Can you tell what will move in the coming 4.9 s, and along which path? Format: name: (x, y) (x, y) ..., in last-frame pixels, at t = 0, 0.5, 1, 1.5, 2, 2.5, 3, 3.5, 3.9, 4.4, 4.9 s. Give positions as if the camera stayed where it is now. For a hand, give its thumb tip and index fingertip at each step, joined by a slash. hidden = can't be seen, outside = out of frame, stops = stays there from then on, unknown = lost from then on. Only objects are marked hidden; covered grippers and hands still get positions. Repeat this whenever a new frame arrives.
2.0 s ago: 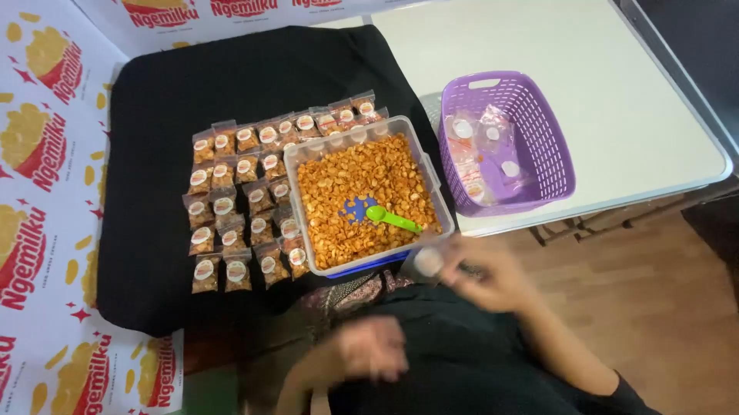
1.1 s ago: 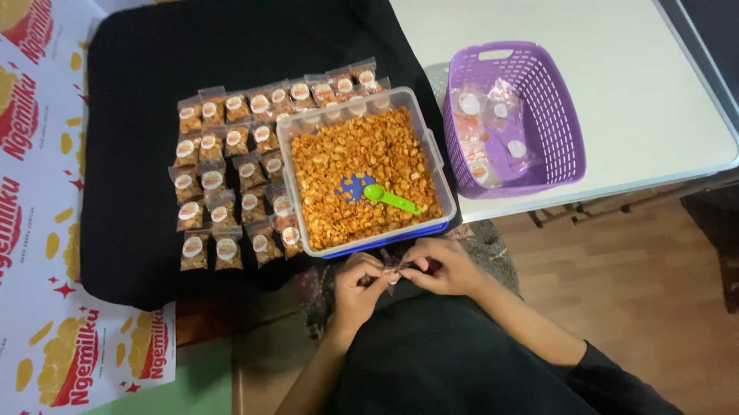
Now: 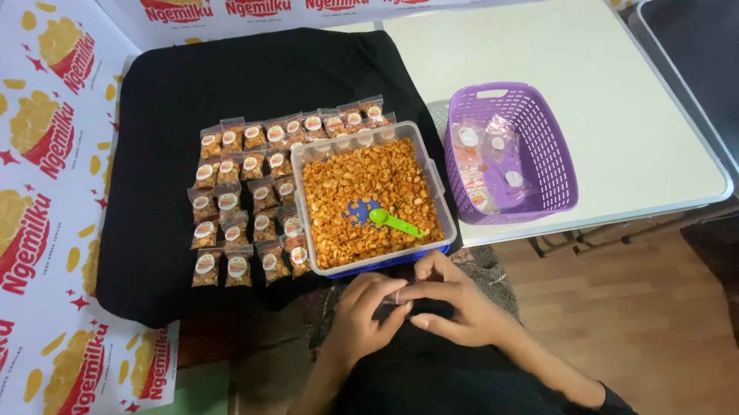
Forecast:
small clear zip bag with round label: (398, 300) (387, 282) (370, 233) (364, 226) (355, 208) (324, 215) (342, 213) (371, 218) (366, 207) (364, 218) (350, 214)
left hand: (408, 303)/(406, 284) (419, 292)/(393, 248) (388, 244)/(372, 217) (393, 244)/(381, 206) (368, 204)/(370, 190) (334, 211)/(338, 202) (366, 211)/(349, 206) (386, 233)/(372, 213) (372, 206)/(377, 180) (387, 229)/(378, 198) (366, 217)/(359, 203)
right hand: (416, 317)/(396, 297) (398, 304)/(388, 272) (382, 244)/(369, 230) (372, 241)/(370, 227) (394, 201)/(415, 170) (392, 227)/(400, 225) (380, 209)/(369, 188) (397, 220)/(379, 231) (389, 218)/(365, 210) (395, 228)/(372, 238) (388, 210)/(373, 199)

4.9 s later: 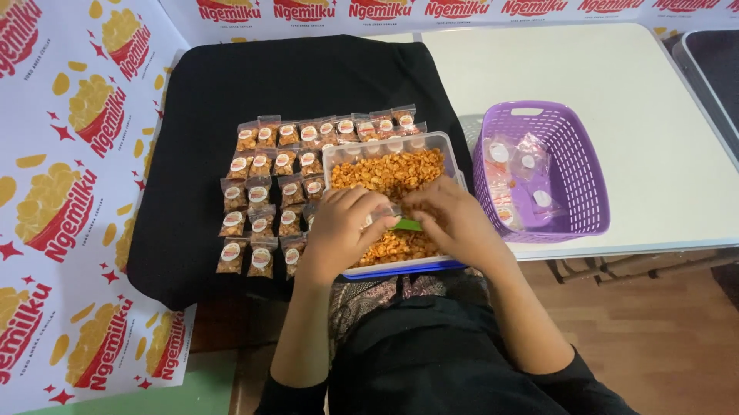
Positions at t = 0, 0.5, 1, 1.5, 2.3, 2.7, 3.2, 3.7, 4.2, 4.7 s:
small clear zip bag with round label: (380, 217) (366, 203) (370, 206) (373, 213) (371, 210) (372, 212) (372, 217) (372, 226) (364, 211) (367, 213)
green plastic measuring spoon: (406, 225) (393, 234) (396, 227) (418, 211) (416, 188) (397, 236) (419, 209) (398, 218) (408, 218) (396, 237)
left hand: (396, 221)/(390, 206) (372, 197)/(375, 204) (380, 202)/(375, 198) (393, 218)/(383, 204) (389, 217)/(381, 201) (392, 221)/(384, 202) (387, 223)/(381, 212) (394, 234)/(379, 224) (384, 211)/(372, 208) (392, 220)/(376, 208)
right hand: (417, 216)/(403, 204) (416, 229)/(420, 230) (408, 220)/(402, 219) (439, 208)/(430, 213) (426, 194)/(422, 187) (412, 230)/(408, 235) (450, 211)/(437, 216) (416, 217)/(408, 210) (426, 218)/(424, 212) (417, 226)/(420, 236)

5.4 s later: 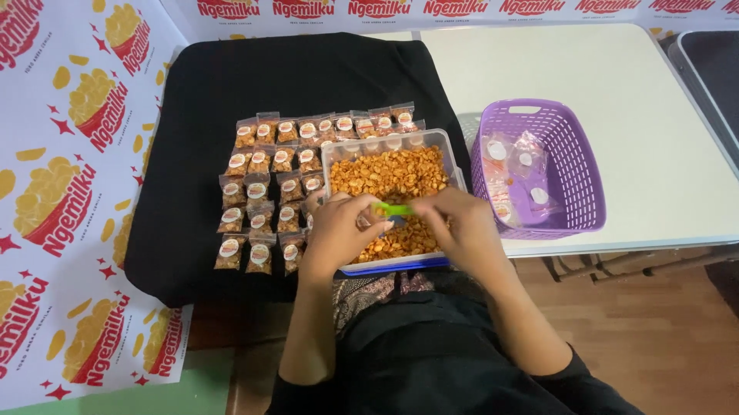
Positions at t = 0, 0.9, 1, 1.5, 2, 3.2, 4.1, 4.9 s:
small clear zip bag with round label: (368, 218) (364, 206) (363, 206) (365, 214) (365, 210) (363, 209) (362, 204) (355, 203)
green plastic measuring spoon: (395, 210) (391, 231) (393, 228) (398, 203) (404, 200) (398, 206) (391, 228) (401, 224)
left hand: (387, 225)/(381, 210) (379, 205)/(372, 201) (378, 206)/(370, 201) (378, 213)/(373, 206) (381, 214)/(372, 214) (376, 209)/(373, 201) (379, 205)/(372, 198) (365, 200)/(369, 193)
right hand: (415, 209)/(410, 211) (407, 227)/(408, 233) (411, 224)/(415, 236) (430, 206)/(425, 213) (423, 203)/(419, 197) (419, 197)/(416, 197) (407, 219)/(406, 230) (427, 209)/(432, 232)

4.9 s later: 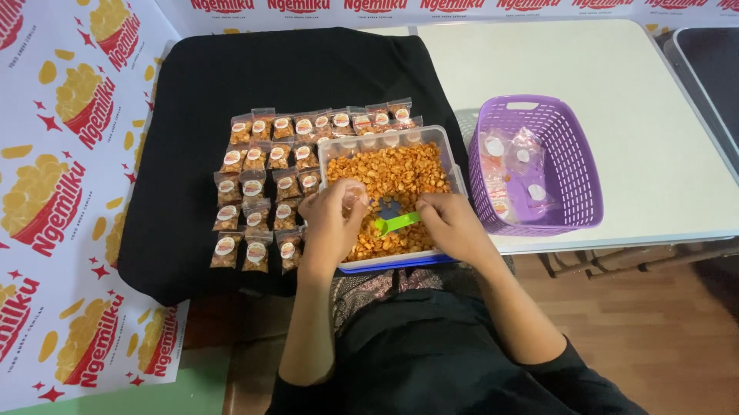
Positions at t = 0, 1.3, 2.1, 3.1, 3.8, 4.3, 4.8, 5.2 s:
green plastic measuring spoon: (398, 221) (395, 207) (390, 225) (392, 196) (389, 195) (390, 194) (383, 194) (402, 191)
left hand: (362, 198)/(366, 191) (364, 196)/(367, 188) (369, 199)/(369, 193) (374, 211)/(364, 212) (377, 207)/(361, 212) (374, 206)/(361, 209) (376, 205)/(366, 203) (370, 204)/(370, 199)
right hand: (424, 206)/(429, 229) (410, 209)/(409, 210) (412, 207)/(416, 227) (427, 198)/(420, 211) (412, 202)/(411, 201) (411, 201)/(411, 197) (412, 201)/(408, 196) (425, 195)/(423, 199)

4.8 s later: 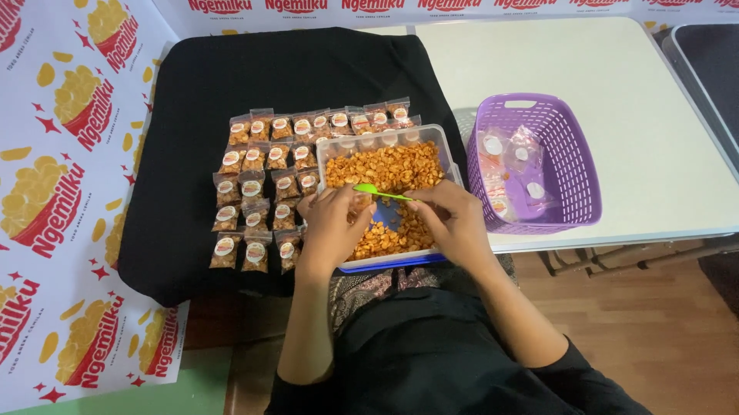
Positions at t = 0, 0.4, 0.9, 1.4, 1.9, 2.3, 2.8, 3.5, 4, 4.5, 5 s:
green plastic measuring spoon: (381, 193) (401, 190) (390, 227) (393, 212) (392, 207) (393, 197) (391, 195) (386, 230) (391, 217) (397, 200) (386, 200)
right hand: (410, 200)/(406, 195) (423, 193)/(422, 197) (410, 209)/(407, 222) (421, 198)/(418, 215) (420, 191)/(416, 201) (424, 190)/(418, 189) (415, 204)/(411, 199) (411, 216)/(407, 228) (424, 201)/(416, 215) (431, 182)/(423, 196) (412, 203)/(405, 197)

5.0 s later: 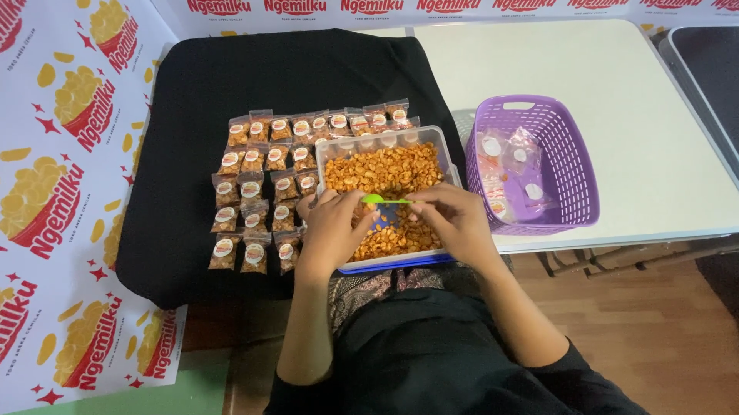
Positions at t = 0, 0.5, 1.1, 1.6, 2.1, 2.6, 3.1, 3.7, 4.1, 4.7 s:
small clear zip bag with round label: (361, 212) (352, 201) (356, 201) (356, 202) (357, 204) (360, 215) (358, 217) (362, 217) (359, 210) (358, 210)
green plastic measuring spoon: (386, 201) (396, 191) (387, 209) (387, 226) (392, 209) (388, 202) (375, 211) (389, 203) (390, 192) (389, 217)
left hand: (377, 212)/(369, 199) (357, 194)/(363, 187) (363, 193)/(368, 191) (364, 195)/(365, 193) (365, 202)/(365, 196) (379, 216)/(369, 207) (370, 215)/(371, 203) (375, 220)/(365, 203) (373, 212)/(368, 207) (372, 208)/(366, 211)
right hand: (412, 204)/(404, 198) (411, 201)/(405, 194) (410, 210)/(404, 208) (412, 206)/(408, 220) (430, 193)/(419, 206) (420, 193)/(412, 199) (400, 220)/(389, 214) (415, 203)/(406, 197) (423, 194)/(418, 189) (406, 214)/(402, 214)

